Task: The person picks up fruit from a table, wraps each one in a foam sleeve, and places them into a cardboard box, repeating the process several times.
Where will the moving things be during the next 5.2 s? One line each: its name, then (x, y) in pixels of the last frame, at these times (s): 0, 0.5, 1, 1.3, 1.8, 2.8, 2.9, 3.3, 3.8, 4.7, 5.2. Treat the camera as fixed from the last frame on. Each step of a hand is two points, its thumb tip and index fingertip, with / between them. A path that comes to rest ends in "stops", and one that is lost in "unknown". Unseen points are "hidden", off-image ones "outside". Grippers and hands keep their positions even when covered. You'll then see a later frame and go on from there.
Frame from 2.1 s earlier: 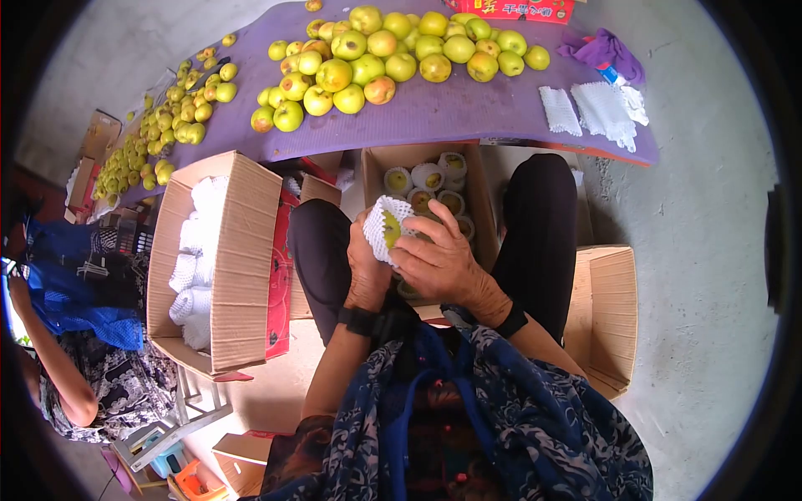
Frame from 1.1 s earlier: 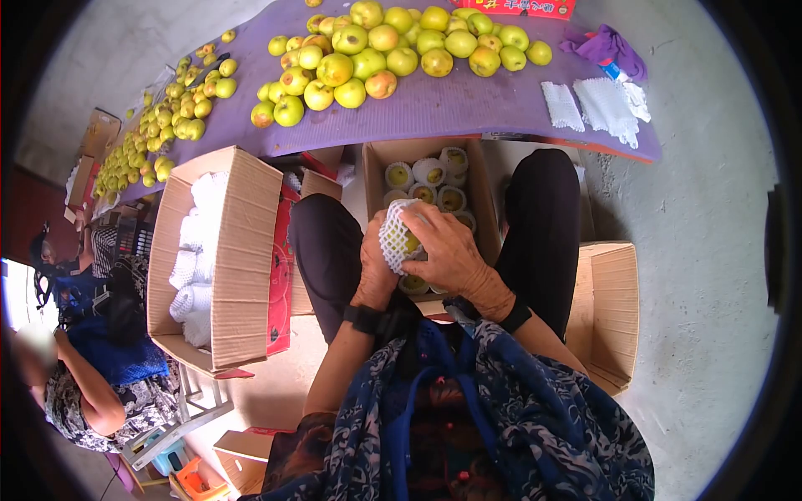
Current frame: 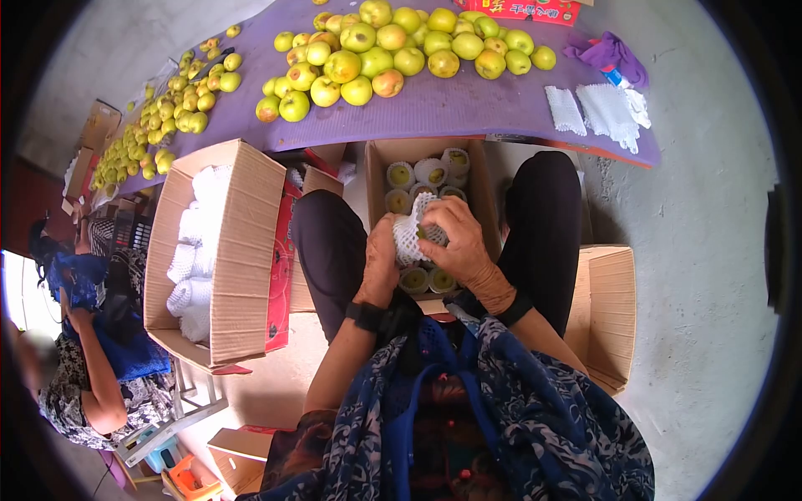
green apple in white foam sleeve: (420, 232) (420, 238) (420, 236) (416, 234) (415, 236) (419, 233) (419, 233) (416, 229) (402, 223) (420, 222) (420, 228)
left hand: (390, 215)/(411, 218) (394, 225)/(410, 220) (398, 222)/(410, 221) (390, 212)/(412, 217) (385, 209)/(421, 217) (401, 216)/(420, 213) (396, 214)/(420, 214) (388, 212)/(415, 212) (367, 208)/(398, 198) (383, 210)/(415, 204) (391, 210)/(420, 209)
right hand: (424, 245)/(426, 216) (420, 258)/(410, 219) (420, 243)/(420, 212) (407, 250)/(412, 210) (405, 256)/(409, 211) (409, 252)/(415, 208) (410, 251)/(416, 207) (412, 249)/(417, 205) (416, 248)/(424, 195) stops

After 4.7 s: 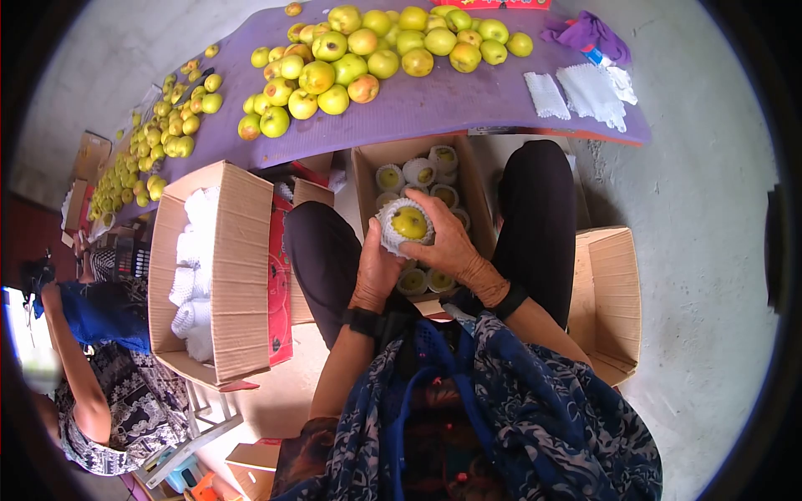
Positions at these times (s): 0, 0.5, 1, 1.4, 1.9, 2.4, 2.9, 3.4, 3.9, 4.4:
green apple in white foam sleeve: (406, 225) (407, 232) (406, 252) (411, 248) (410, 236) (405, 236) (412, 224) (417, 197) (397, 189) (400, 193)
left hand: (368, 217)/(401, 208) (377, 216)/(406, 212) (387, 233)/(405, 235) (392, 229)/(408, 231) (407, 240)/(402, 224) (397, 233)/(397, 219) (409, 230)/(394, 215) (417, 196)/(405, 188) (401, 186)/(385, 185) (402, 189)/(389, 189)
right hand: (405, 248)/(411, 191) (404, 252)/(410, 195) (400, 269)/(404, 231) (405, 264)/(409, 225) (405, 253)/(415, 202) (414, 234)/(411, 216) (416, 222)/(418, 209) (423, 189)/(420, 189) (423, 205)/(422, 202) (419, 203)/(414, 190)

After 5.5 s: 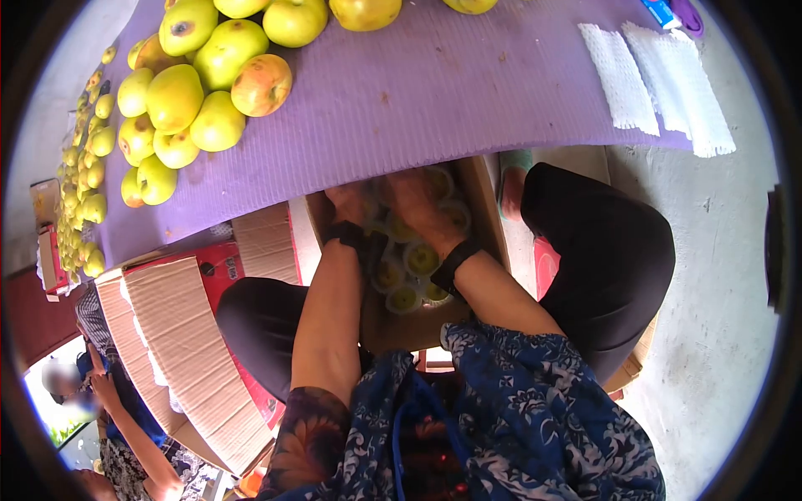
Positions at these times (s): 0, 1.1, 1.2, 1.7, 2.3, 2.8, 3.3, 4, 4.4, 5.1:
green apple in white foam sleeve: (361, 194) (359, 172) (360, 172) (361, 172) (357, 171) (350, 165) stops
left hand: (353, 163)/(344, 152) (357, 171)/(350, 153) (358, 166)/(348, 150) (352, 160)/(345, 151) (361, 176)/(346, 162) (348, 183)/(363, 189) (388, 204)/(388, 196) (342, 276)/(349, 258) (288, 293)/(298, 276) (280, 297)/(287, 282)
right hand: (391, 181)/(380, 155) (389, 178)/(381, 159) (388, 177)/(378, 156) (386, 174)/(377, 149) (387, 179)/(377, 161) (396, 191)/(389, 183) (419, 208)/(413, 198) (412, 309)/(407, 284) (464, 336)/(464, 311) (477, 348)/(480, 315)

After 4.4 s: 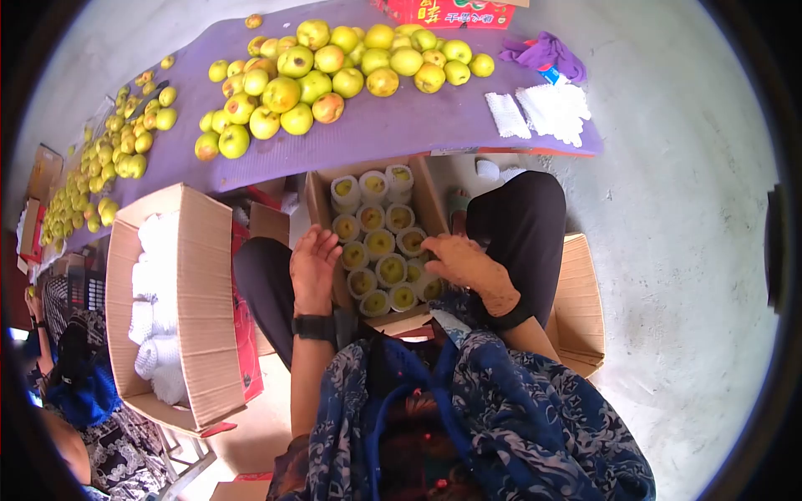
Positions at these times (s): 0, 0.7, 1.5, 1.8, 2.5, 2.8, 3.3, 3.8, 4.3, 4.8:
white foam net sleeve: (508, 115) (508, 115) (508, 115) (508, 115) (508, 115) (508, 115) (507, 112) (398, 231) (378, 220) (378, 233)
left hand: (308, 232)/(315, 228) (300, 236)/(305, 231) (308, 234)/(314, 230) (309, 235)/(315, 231) (322, 236)/(328, 231) (326, 236)/(332, 231) (340, 229)/(346, 224) (412, 226)/(399, 205) (373, 226)/(366, 212) (370, 229)/(364, 219)
right hand: (429, 268)/(427, 250) (439, 265)/(438, 242) (440, 270)/(436, 249) (430, 271)/(427, 250) (428, 254)/(425, 234) (484, 168)/(483, 143) (510, 126)/(507, 124) (400, 227)/(407, 214) (380, 217)/(378, 203) (406, 162)/(409, 154)

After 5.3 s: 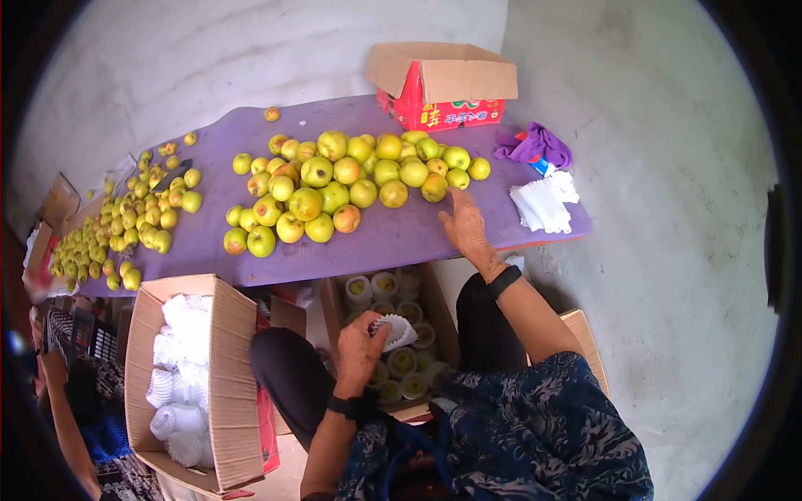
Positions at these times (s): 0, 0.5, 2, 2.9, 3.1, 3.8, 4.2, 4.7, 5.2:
yellow-green apple: (434, 188) (435, 189) (416, 301) (404, 336) (407, 333) (401, 342) (400, 343) (402, 341) (404, 338)
white foam net sleeve: (396, 332) (396, 329) (382, 322) (385, 326) (391, 327) (398, 351) (399, 353) (400, 351) (401, 346)
left hand: (386, 326)/(381, 321) (388, 324)/(381, 319) (373, 321)/(363, 318) (380, 320)/(381, 320) (386, 327)/(387, 327) (394, 343)/(391, 335) (394, 345)/(389, 333) (400, 345)/(394, 333) (403, 344)/(394, 330)
right hand: (442, 215)/(449, 189) (433, 208)/(440, 172) (423, 300)/(409, 284) (407, 339)/(400, 324) (408, 340)/(404, 321) (404, 354)/(402, 326) (410, 358)/(401, 331) (412, 355)/(406, 329) (415, 351)/(410, 324)

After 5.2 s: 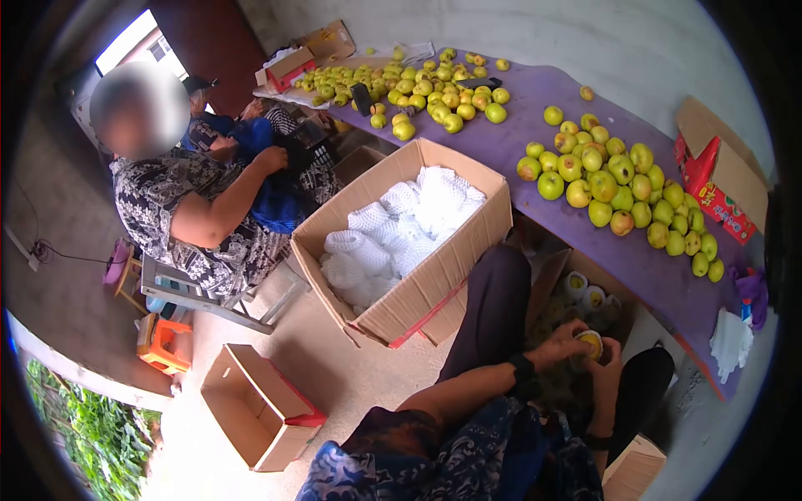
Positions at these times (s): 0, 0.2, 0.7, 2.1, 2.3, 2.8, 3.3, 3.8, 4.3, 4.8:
yellow-green apple: (589, 346) (590, 343) (587, 347) (582, 340) (582, 332) (591, 337) (579, 332) (584, 333) (579, 335) (576, 340)
white foam net sleeve: (583, 349) (584, 347) (578, 346) (592, 331) (590, 320) (598, 324) (582, 318) (592, 326) (583, 330) (576, 334)
left hand: (590, 348)/(588, 334) (592, 344)/(588, 327) (581, 323)/(583, 327) (579, 322)/(584, 320) (582, 322)/(585, 312) (587, 346)/(588, 307) (564, 304)/(591, 313) (570, 302)/(589, 313) (565, 303)/(580, 314) (566, 307)/(576, 318)
right hand: (586, 362)/(601, 340) (585, 359)/(601, 336) (586, 356)/(595, 335) (580, 355)/(597, 340) (598, 344)/(612, 331) (592, 340)/(598, 325) (567, 347)/(601, 317) (595, 346)/(633, 315) (585, 356)/(591, 350) (571, 358)/(582, 332)

